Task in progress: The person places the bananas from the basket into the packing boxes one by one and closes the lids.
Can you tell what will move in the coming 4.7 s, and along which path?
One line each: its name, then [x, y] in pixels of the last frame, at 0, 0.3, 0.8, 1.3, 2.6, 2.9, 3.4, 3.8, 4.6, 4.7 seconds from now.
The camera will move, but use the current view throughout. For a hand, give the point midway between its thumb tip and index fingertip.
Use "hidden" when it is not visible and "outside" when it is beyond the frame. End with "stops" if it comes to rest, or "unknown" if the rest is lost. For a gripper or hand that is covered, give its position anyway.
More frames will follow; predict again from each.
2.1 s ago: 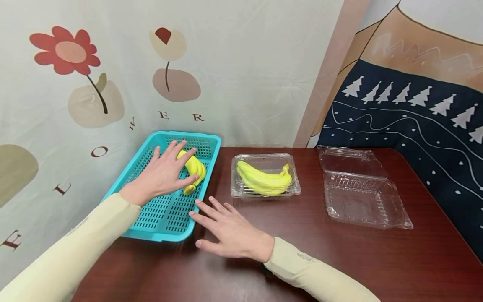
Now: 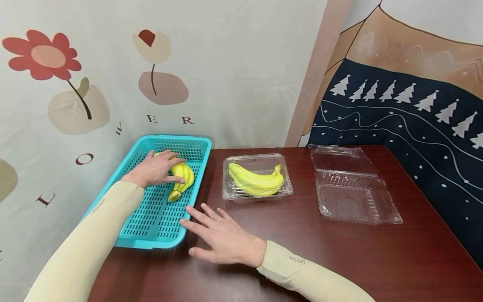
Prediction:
yellow banana bunch: [181, 174] [181, 174] [182, 173] [179, 177] [174, 178] [170, 176] [165, 173] [163, 172] [173, 167] [176, 167]
left hand: [178, 171] [175, 174] [176, 173] [175, 177] [169, 180] [164, 176] [158, 173] [155, 172] [167, 170] [170, 170]

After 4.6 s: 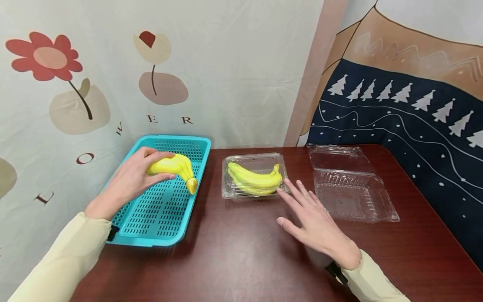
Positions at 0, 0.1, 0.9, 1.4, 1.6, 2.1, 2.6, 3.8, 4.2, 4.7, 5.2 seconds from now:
yellow banana bunch: [173, 166] [176, 166] [193, 166] [207, 170] [217, 173] [239, 179] [263, 188] [315, 196] [331, 192] [347, 190] [349, 190]
clear plastic clamshell box: [349, 185] [349, 185] [349, 185] [349, 185] [349, 185] [349, 185] [348, 187] [334, 189] stops
left hand: [167, 169] [170, 169] [187, 170] [202, 174] [212, 177] [236, 184] [261, 192] [314, 200] [330, 195] [346, 193] [348, 192]
right hand: [272, 205] [281, 202] [331, 191] [355, 188] [360, 186] [364, 189] [362, 191] [358, 197] [355, 200] [359, 207] [359, 207]

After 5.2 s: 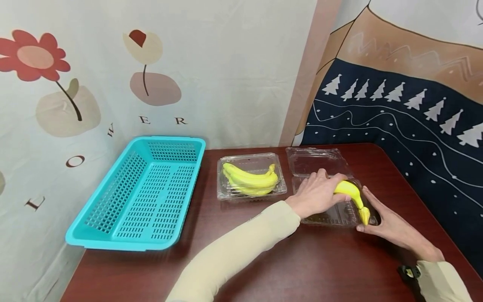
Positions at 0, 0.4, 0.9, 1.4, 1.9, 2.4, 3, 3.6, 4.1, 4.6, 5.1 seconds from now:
yellow banana bunch: [345, 190] [345, 189] [344, 192] [341, 193] [339, 196] stops
left hand: [343, 192] [341, 189] [336, 188] [332, 188] [330, 192] [331, 194] [322, 198] [310, 190] [305, 184] [303, 179] [298, 176]
right hand: [354, 206] [353, 206] [352, 207] [352, 206] [352, 207] [353, 206] [354, 207] [356, 208] [359, 185] [350, 176] [344, 172]

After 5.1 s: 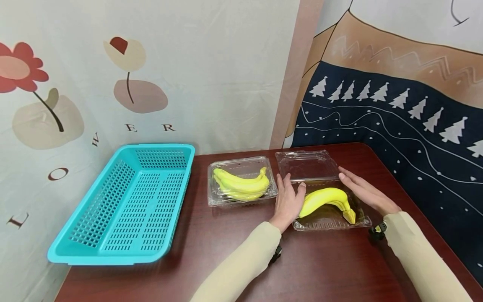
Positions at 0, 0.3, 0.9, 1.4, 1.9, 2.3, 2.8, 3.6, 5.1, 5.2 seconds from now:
clear plastic clamshell box: [321, 191] [321, 191] [323, 186] [324, 184] [326, 185] [327, 186] [329, 189] [331, 196] [332, 204] [332, 204]
left hand: [289, 178] [290, 177] [289, 171] [283, 163] [284, 161] [284, 163] [283, 166] [283, 176] [294, 201] [294, 202]
right hand: [334, 172] [335, 170] [341, 165] [347, 164] [352, 163] [353, 162] [361, 163] [365, 173] unknown

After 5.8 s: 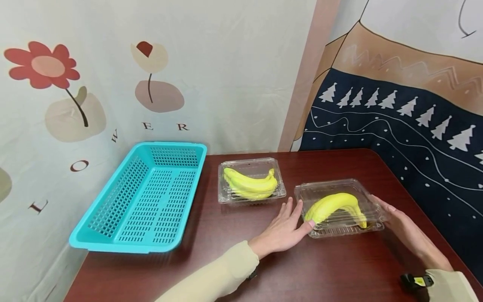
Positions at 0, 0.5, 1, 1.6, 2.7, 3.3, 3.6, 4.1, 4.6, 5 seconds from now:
yellow banana bunch: [337, 204] [337, 204] [333, 201] [331, 197] stops
clear plastic clamshell box: [338, 208] [337, 208] [334, 205] [331, 201] stops
right hand: [371, 201] [367, 207] [365, 207] [362, 205] stops

